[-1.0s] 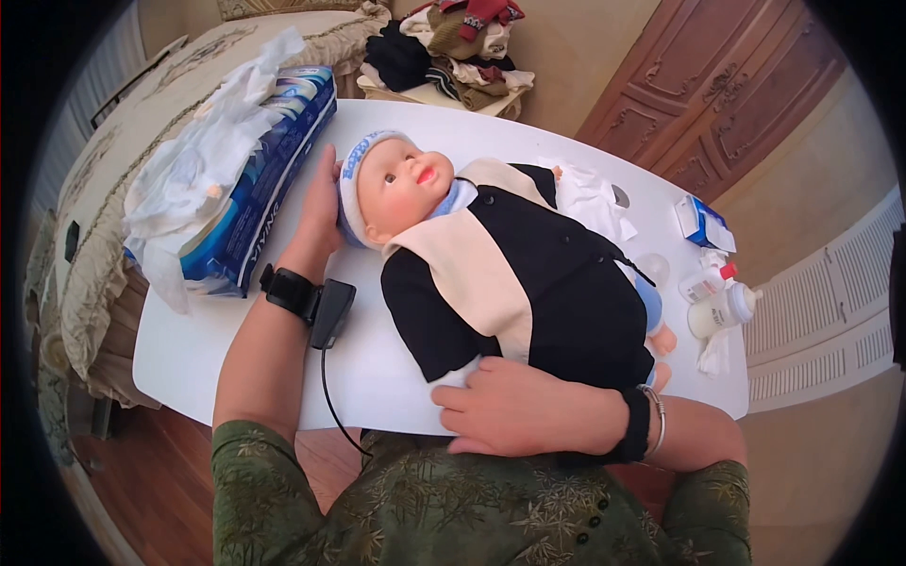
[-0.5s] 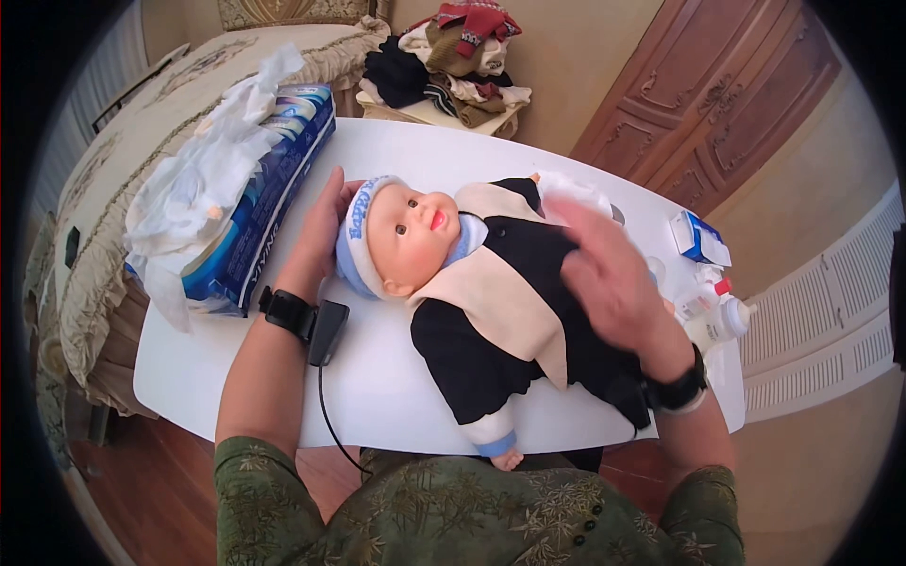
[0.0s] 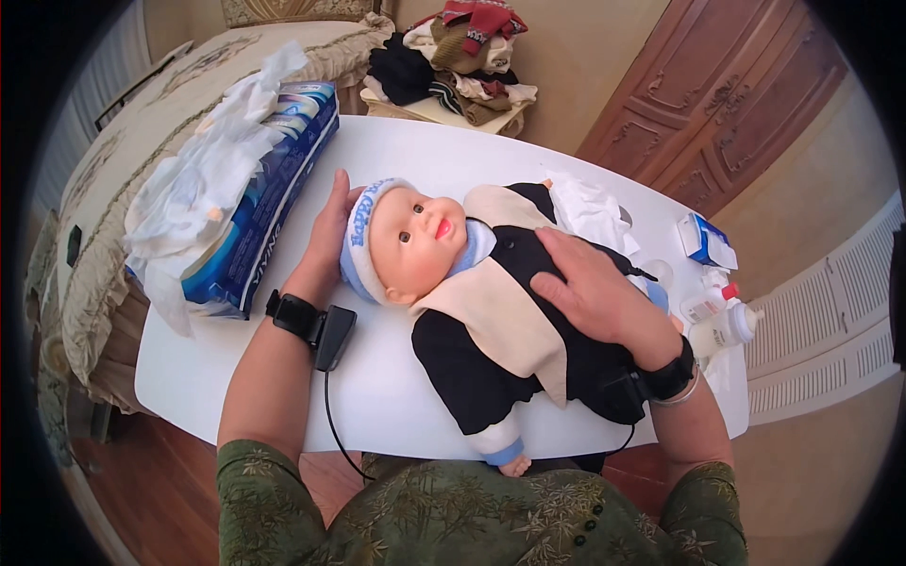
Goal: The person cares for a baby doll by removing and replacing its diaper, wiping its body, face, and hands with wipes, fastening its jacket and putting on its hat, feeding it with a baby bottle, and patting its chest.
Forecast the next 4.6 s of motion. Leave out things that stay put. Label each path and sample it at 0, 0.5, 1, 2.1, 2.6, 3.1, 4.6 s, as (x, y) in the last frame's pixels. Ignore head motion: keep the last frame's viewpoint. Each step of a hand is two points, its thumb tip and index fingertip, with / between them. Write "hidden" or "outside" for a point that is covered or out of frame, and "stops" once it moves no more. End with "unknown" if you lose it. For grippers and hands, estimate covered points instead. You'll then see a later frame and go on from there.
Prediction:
right hand: (539, 275)/(549, 229) (509, 259)/(519, 211) (549, 224)/(570, 180) (525, 265)/(532, 227) (507, 235)/(515, 201) (543, 221)/(555, 181) (523, 269)/(537, 216)

